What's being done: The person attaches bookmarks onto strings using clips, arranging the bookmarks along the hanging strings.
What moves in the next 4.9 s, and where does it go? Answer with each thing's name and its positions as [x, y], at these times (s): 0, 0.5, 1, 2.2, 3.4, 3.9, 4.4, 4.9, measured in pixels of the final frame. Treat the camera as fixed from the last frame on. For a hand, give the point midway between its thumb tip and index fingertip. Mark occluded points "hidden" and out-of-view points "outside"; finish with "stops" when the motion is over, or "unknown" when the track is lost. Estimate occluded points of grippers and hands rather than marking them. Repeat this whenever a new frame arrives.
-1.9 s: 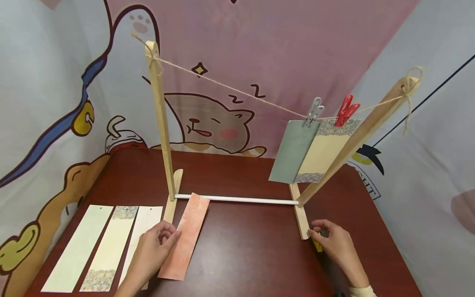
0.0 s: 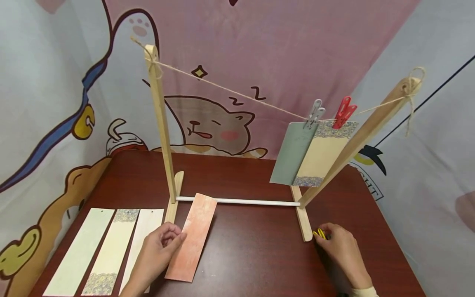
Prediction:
salmon orange bookmark: [193, 236] [198, 224] [204, 216] [228, 186] [253, 168] [257, 165] [262, 160] [266, 156]
yellow clip: [320, 234] [321, 225] [321, 219] [313, 181] [307, 145] [304, 135] [301, 121] [300, 106]
left hand: [188, 236] [192, 228] [196, 220] [219, 192] [244, 174] [247, 170] [253, 167] [256, 162]
right hand: [324, 233] [325, 225] [327, 216] [323, 179] [321, 141] [318, 130] [316, 116] [313, 100]

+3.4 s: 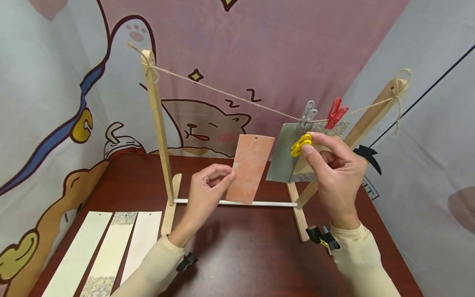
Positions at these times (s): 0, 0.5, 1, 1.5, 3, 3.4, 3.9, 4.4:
salmon orange bookmark: [249, 168] [254, 166] [259, 161] [263, 157] [267, 152] stops
yellow clip: [301, 145] [298, 135] [296, 122] [295, 108] [281, 113] stops
left hand: [240, 174] [243, 171] [249, 167] [252, 163] [257, 159] [255, 161] [242, 165] [228, 178]
right hand: [314, 141] [311, 131] [309, 117] [305, 101] [288, 106] [303, 106] [328, 123] [325, 141]

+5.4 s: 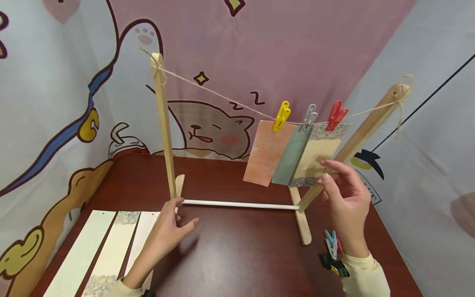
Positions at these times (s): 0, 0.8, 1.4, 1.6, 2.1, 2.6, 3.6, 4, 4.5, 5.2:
off-white bookmark: [141, 239] [141, 239] [141, 239] [141, 239] [141, 239] [141, 239] [160, 237] [155, 248] [160, 246] [163, 245]
grey clip: [331, 248] [331, 248] [331, 248] [331, 248] [331, 248] [331, 248] [333, 242] [330, 242] [331, 238] [329, 236]
left hand: [195, 210] [172, 221] [165, 229] [164, 232] [157, 233] [153, 237] [150, 244] [148, 243] [149, 242] [148, 239]
right hand: [332, 170] [331, 185] [335, 202] [335, 207] [333, 224] [334, 232] [338, 245] [335, 245] [337, 244] [333, 240]

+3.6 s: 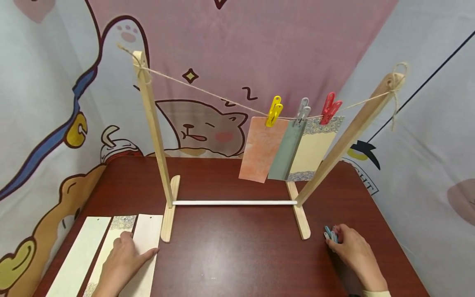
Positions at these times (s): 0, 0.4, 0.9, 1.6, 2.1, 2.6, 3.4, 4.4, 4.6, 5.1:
off-white bookmark: [145, 249] [139, 262] [147, 258] [151, 257] [151, 256] [151, 246] [154, 226] [184, 201] [188, 195] [195, 185]
grey clip: [332, 237] [329, 236] [330, 232] [327, 231] [328, 228] [326, 225] [328, 211] [324, 188] [318, 185] [303, 171]
left hand: [147, 248] [145, 247] [146, 246] [145, 242] [145, 244] [142, 237] [157, 228] [188, 199] [188, 195] [194, 185]
right hand: [337, 239] [335, 239] [336, 238] [332, 234] [331, 225] [328, 223] [340, 210] [337, 187] [330, 183] [317, 168]

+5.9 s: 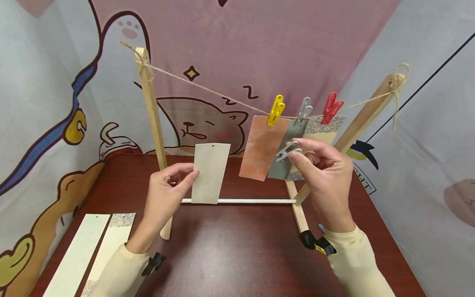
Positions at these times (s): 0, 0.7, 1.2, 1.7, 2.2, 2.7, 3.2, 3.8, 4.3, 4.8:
off-white bookmark: [210, 173] [217, 165] [220, 160] [225, 156] [230, 154] [231, 150] [232, 147] [233, 145] [235, 145] [238, 142]
grey clip: [287, 151] [278, 132] [273, 122] [267, 111] [263, 103] [259, 101] [256, 98] [250, 100] [248, 103] [248, 105]
left hand: [203, 171] [210, 164] [213, 158] [218, 155] [223, 152] [225, 148] [226, 144] [228, 142] [231, 141] [227, 145]
right hand: [299, 148] [288, 128] [283, 117] [277, 105] [272, 95] [265, 91] [262, 88] [256, 89] [250, 96] [251, 98]

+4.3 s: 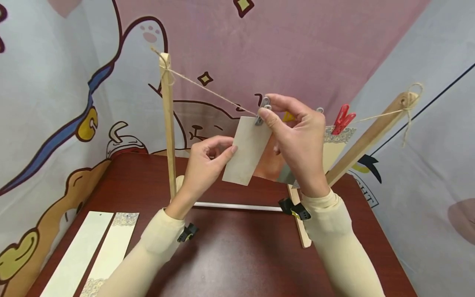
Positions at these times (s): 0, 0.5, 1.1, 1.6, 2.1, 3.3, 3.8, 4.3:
left hand: [243, 147] [239, 150] [218, 178] [204, 194] [192, 204] [161, 219] [146, 224] [139, 233]
right hand: [268, 104] [268, 107] [282, 122] [286, 144] [300, 167] [317, 191] [325, 198] [327, 205]

